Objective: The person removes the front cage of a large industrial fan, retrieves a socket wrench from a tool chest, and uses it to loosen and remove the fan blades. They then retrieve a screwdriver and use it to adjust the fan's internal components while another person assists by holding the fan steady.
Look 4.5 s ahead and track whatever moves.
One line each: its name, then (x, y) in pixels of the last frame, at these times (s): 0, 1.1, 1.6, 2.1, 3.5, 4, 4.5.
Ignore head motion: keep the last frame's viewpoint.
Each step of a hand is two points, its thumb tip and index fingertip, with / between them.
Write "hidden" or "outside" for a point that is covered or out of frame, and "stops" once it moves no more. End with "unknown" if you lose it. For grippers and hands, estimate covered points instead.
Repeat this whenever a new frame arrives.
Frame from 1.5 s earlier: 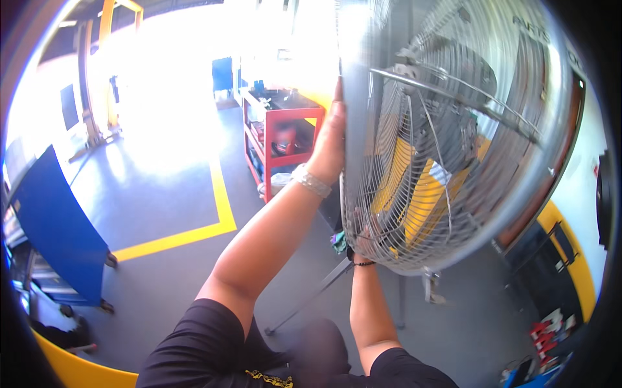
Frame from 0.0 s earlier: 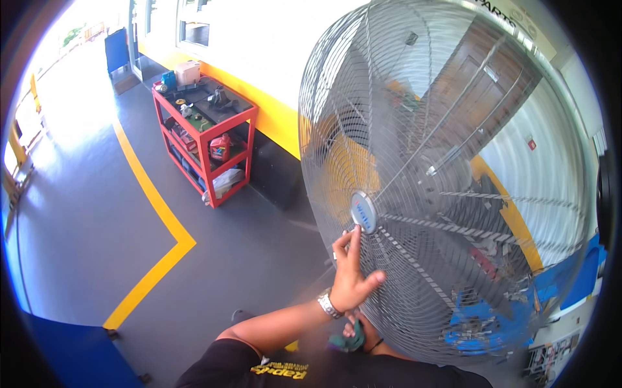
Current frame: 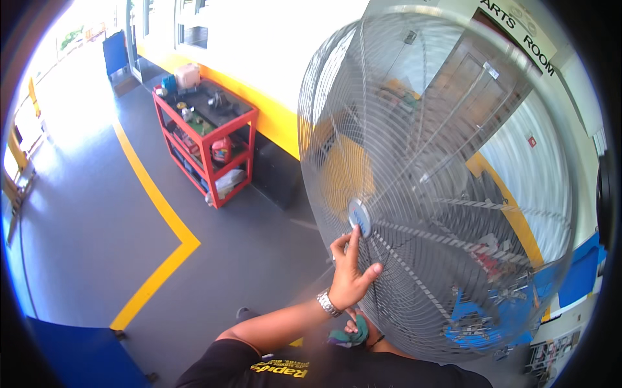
round wire front fan cage: (384, 204) (386, 218) (371, 253) (363, 248) (38, 206) (27, 197) hidden
green and grey rag: (350, 335) (329, 338) (321, 343) (355, 365) (70, 185) (55, 160) (35, 183)
left hand: (381, 269)/(353, 229) (292, 94)/(305, 100) (317, 98)/(322, 102) (307, 95)/(305, 110) (51, 202)/(53, 209) (30, 237)/(30, 247) unknown
right hand: (362, 308)/(344, 306) (387, 337)/(376, 328) (385, 353)/(378, 342) outside/(400, 369) (54, 204)/(63, 207) (48, 160)/(49, 168) (27, 182)/(31, 190)

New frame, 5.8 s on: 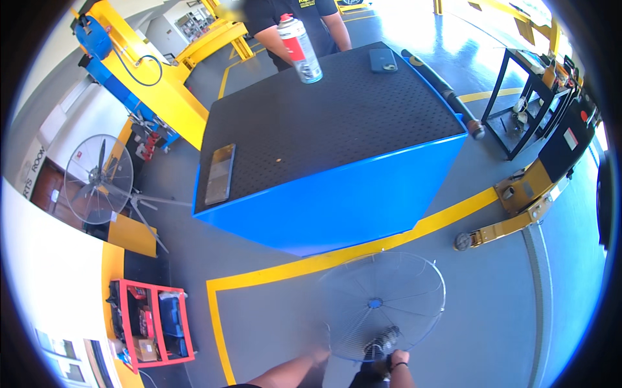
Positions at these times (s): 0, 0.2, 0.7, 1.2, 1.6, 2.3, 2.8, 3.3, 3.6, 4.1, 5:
green and grey rag: (383, 367) (381, 369) (380, 376) (367, 380) outside (289, 337) (232, 250) (167, 215) (141, 198) (112, 177) (108, 167)
left hand: (334, 351)/(329, 350) (320, 364)/(319, 358) (287, 363)/(285, 361) outside outside (166, 380)/(169, 380) (197, 349)/(201, 351) (133, 264)/(136, 267) (100, 197)/(99, 202) (96, 180)/(91, 177) (99, 191)/(97, 188)
right hand: (394, 351)/(400, 348) (393, 356)/(392, 359) (381, 361)/(380, 364) (370, 367)/(369, 370) outside (154, 302)/(160, 296) (220, 246)/(231, 242) (203, 234)/(212, 234) (187, 196)/(194, 195) (110, 174)/(112, 169) (103, 179)/(105, 177)

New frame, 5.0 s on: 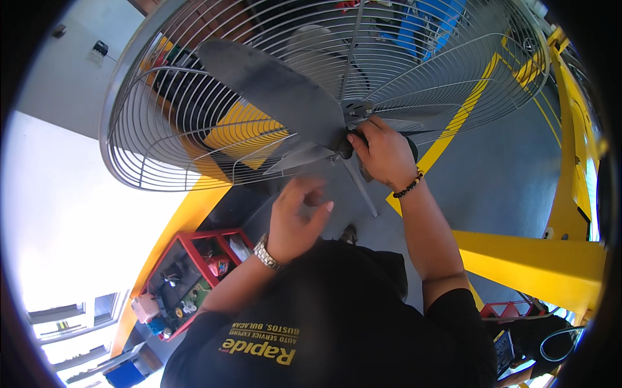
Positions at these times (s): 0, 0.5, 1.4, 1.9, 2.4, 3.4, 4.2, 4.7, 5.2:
green and grey rag: (408, 150) (381, 232) outside outside outside outside outside outside outside
dark three-blade fan propeller: (342, 141) (332, 156) (332, 156) hidden hidden hidden hidden hidden hidden
left hand: (325, 205)/(323, 183) (326, 270)/(327, 242) outside outside outside outside outside outside outside
right hand: (354, 138)/(362, 133) (405, 216)/(392, 213) outside outside (206, 354)/(204, 348) outside outside outside/(152, 386) (124, 386)/(126, 384)

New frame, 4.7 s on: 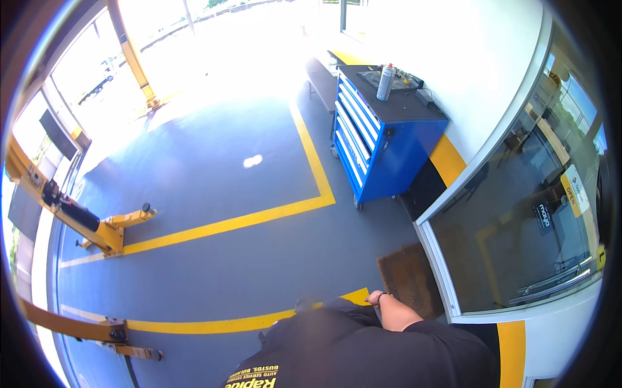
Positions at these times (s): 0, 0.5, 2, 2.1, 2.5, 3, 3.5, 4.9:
green and grey rag: (255, 299) (249, 185) (305, 90) (305, 90) (304, 90) (299, 95) (308, 105) (324, 106)
blue socket-set drawer: (358, 105) (359, 105) (331, 130) stops
blue-handled ratchet wrench: hidden hidden (339, 124) (339, 124) (340, 131) (330, 121) (301, 148) (272, 121)
left hand: (261, 350)/(259, 349) (254, 175)/(252, 176) (321, 100)/(323, 100) (321, 100)/(323, 99) (320, 101)/(323, 99) (319, 98)/(322, 100) (331, 106)/(336, 106) (310, 119)/(314, 123)
right hand: (363, 296)/(369, 296) (378, 136)/(374, 142) (304, 130)/(309, 135) (315, 128)/(318, 132) (342, 139)/(345, 140) (329, 129)/(334, 135) (301, 151)/(298, 159) (269, 124)/(275, 126)

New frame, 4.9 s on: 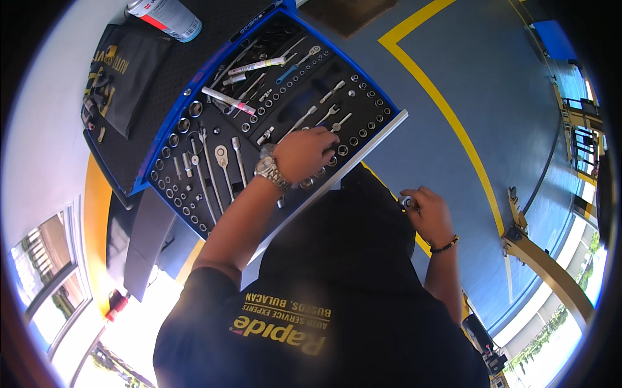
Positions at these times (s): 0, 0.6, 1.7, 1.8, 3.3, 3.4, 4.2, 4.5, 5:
green and grey rag: (266, 152) (273, 132) (350, 196) (355, 202) hidden hidden hidden hidden hidden
blue-handled ratchet wrench: (412, 203) (423, 211) (435, 220) (437, 220) (498, 150) (502, 146) (540, 40) (556, 51) hidden
chrome socket: (342, 150) (341, 150) (378, 161) (383, 168) (487, 137) (492, 134) (529, 33) (549, 44) hidden
left hand: (329, 154)/(332, 142) (328, 147)/(337, 146) (367, 172)/(380, 148) (369, 177)/(384, 152) (492, 138)/(497, 130) (496, 137)/(499, 130) (530, 31)/(531, 29) (550, 41)/(549, 43) unknown
right hand: (410, 205)/(405, 195) (410, 212)/(408, 198) (422, 224)/(422, 208) (425, 223)/(423, 206) (502, 148)/(492, 151) (504, 147)/(494, 149) (539, 39)/(534, 39) (555, 50)/(552, 50) unknown

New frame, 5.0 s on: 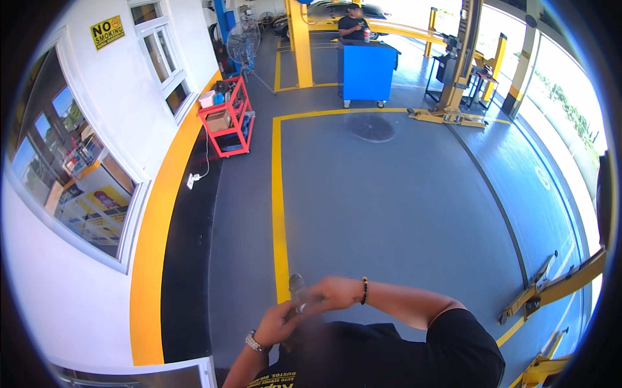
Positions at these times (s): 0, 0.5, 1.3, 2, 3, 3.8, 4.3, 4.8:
blue-handled ratchet wrench: (309, 299) (288, 155) (257, 84) (273, 66) (263, 54) (248, 49) stops
chrome socket: (323, 283) (280, 156) (272, 89) (269, 68) (261, 54) (241, 47) stops
left hand: (305, 315)/(302, 304) (282, 160)/(280, 157) (248, 95)/(248, 97) (260, 74)/(259, 77) (241, 48)/(237, 49) stops
right hand: (308, 312)/(314, 304) (281, 151)/(289, 160) (249, 88)/(248, 90) (269, 67)/(271, 69) (261, 54)/(262, 55) (242, 46)/(243, 49) stops

